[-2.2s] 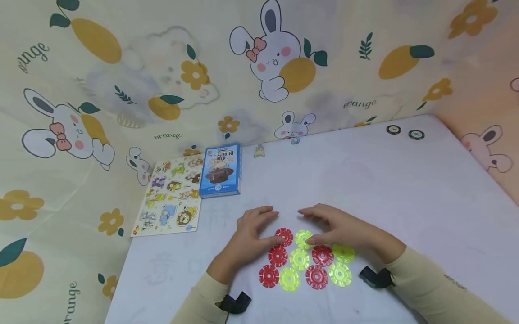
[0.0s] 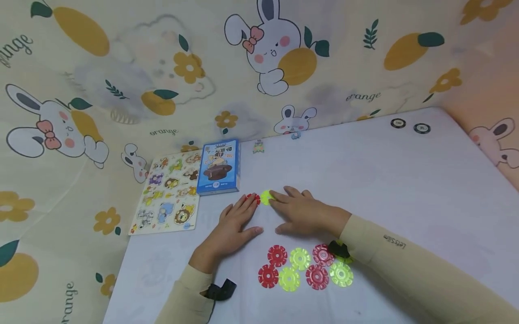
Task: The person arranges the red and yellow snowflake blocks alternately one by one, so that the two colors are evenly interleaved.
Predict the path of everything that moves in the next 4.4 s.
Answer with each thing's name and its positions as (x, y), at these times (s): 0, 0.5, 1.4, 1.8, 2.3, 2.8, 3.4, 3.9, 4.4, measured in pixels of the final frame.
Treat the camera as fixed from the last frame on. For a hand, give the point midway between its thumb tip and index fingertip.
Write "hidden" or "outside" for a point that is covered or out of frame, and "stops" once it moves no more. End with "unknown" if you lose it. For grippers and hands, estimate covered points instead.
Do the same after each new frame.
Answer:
red snowflake block: (324, 255) (324, 255) (324, 255) (323, 254) (313, 215) (295, 196) (285, 197) stops
left hand: (265, 215) (265, 215) (277, 216) unknown
right hand: (278, 216) (277, 218) (317, 221) (327, 253) (317, 210) (303, 194) (294, 215) (289, 215) (287, 215)

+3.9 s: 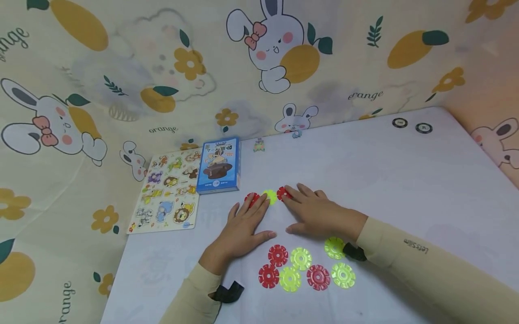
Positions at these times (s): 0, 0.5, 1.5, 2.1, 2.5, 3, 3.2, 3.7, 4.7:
yellow snowflake block: (335, 248) (335, 248) (335, 248) (326, 222) (310, 191) (308, 190) (305, 190) stops
right hand: (290, 215) (288, 214) (340, 243) (330, 216) (318, 189) (313, 204) (309, 206) (306, 207) (325, 198)

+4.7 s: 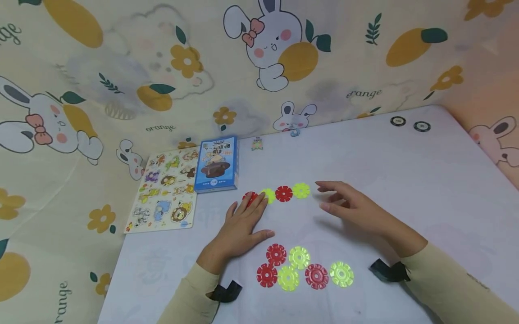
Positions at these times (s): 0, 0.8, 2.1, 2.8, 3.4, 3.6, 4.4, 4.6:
red snowflake block: (316, 276) (317, 272) (319, 189) stops
yellow snowflake block: (341, 274) (341, 274) (341, 274) (341, 274) (341, 274) (343, 275) (350, 186) (348, 186)
right hand: (323, 197) (321, 265) (327, 205) (330, 195) (341, 263) (345, 274) (357, 180) (356, 185)

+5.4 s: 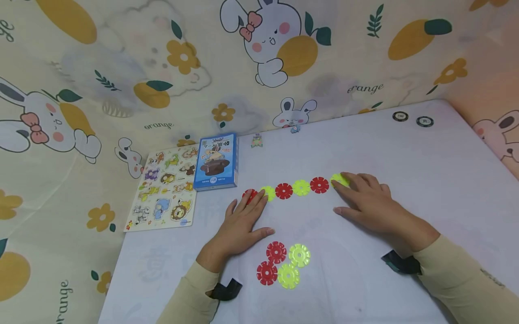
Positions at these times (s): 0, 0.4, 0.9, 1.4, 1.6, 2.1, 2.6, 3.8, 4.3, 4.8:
red snowflake block: (276, 252) (276, 252) (276, 252) (276, 252) (278, 253) (307, 219) (363, 182) (358, 181) stops
right hand: (338, 198) (337, 199) (318, 209) (278, 250) (281, 251) (311, 213) (371, 174) (357, 195) (351, 189) (308, 241)

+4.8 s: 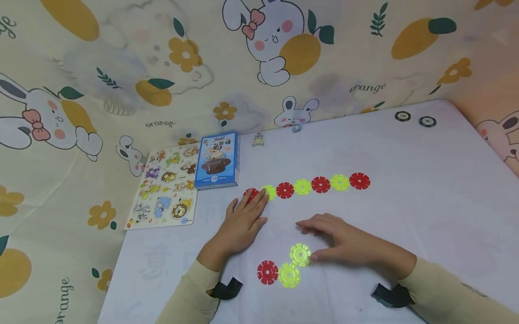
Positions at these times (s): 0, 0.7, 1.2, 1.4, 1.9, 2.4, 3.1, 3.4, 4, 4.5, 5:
yellow snowflake block: (300, 255) (323, 218) (385, 178) (384, 179) (381, 178) stops
red snowflake block: (268, 273) (268, 273) (268, 273) (268, 273) (268, 273) (268, 273) (268, 273) (268, 273) (277, 261) (309, 229) (391, 181)
right hand: (309, 241) (333, 210) (395, 172) (392, 177) (380, 188) (378, 189) (313, 230) (275, 272) (278, 263) (312, 226) (399, 175)

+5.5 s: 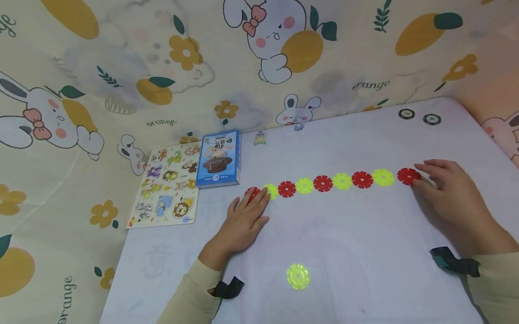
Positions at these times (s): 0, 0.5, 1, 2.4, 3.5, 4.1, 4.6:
yellow snowflake block: (298, 276) (298, 276) (298, 276) (298, 276) (316, 260) (419, 180) (431, 173)
right hand: (416, 175) (404, 186) (406, 186) (326, 234) (321, 251) (429, 172) (436, 175)

